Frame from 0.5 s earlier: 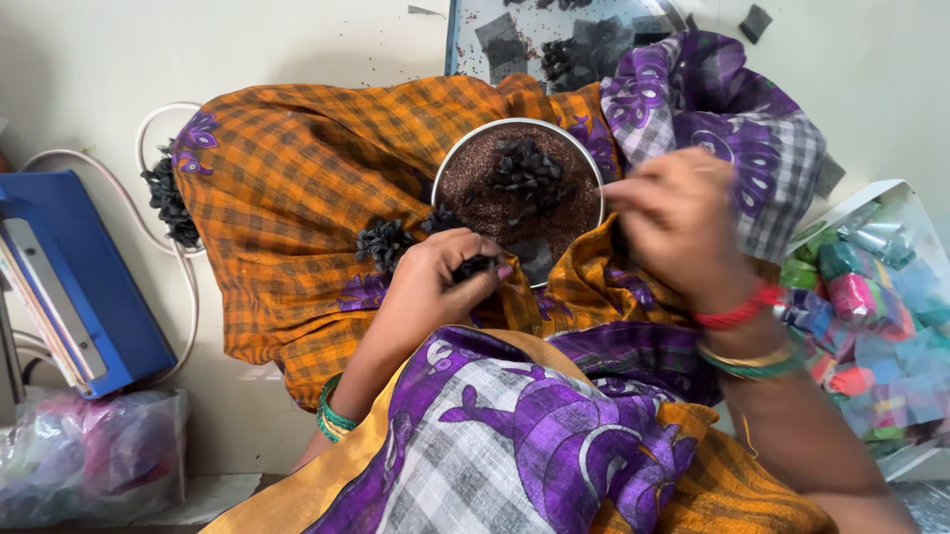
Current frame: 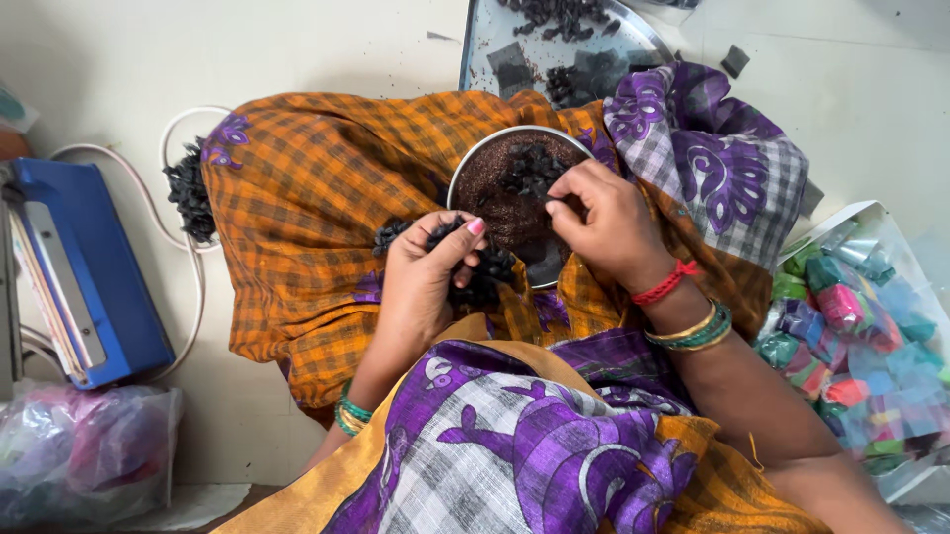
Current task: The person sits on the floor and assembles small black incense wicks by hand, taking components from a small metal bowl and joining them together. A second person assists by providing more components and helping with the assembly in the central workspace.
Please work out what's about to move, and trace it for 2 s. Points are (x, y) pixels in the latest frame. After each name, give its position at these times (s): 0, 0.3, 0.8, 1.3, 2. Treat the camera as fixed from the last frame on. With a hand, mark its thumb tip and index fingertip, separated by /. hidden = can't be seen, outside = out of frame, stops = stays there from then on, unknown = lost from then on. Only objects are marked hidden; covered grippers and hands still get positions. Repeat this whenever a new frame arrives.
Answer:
string of black wicks: (463, 255) (468, 237) (489, 246) (493, 254) (505, 249)
small black twisted wick piece: (551, 199) (520, 211) hidden hidden hidden
left hand: (474, 225)/(476, 226) (497, 225)/(499, 224) (518, 242)/(520, 237) (522, 255)/(519, 250) (526, 244)/(530, 238)
right hand: (553, 206)/(557, 195) (538, 227)/(541, 221) (558, 264)/(553, 251) (591, 268)/(578, 271) (546, 274)/(545, 282)

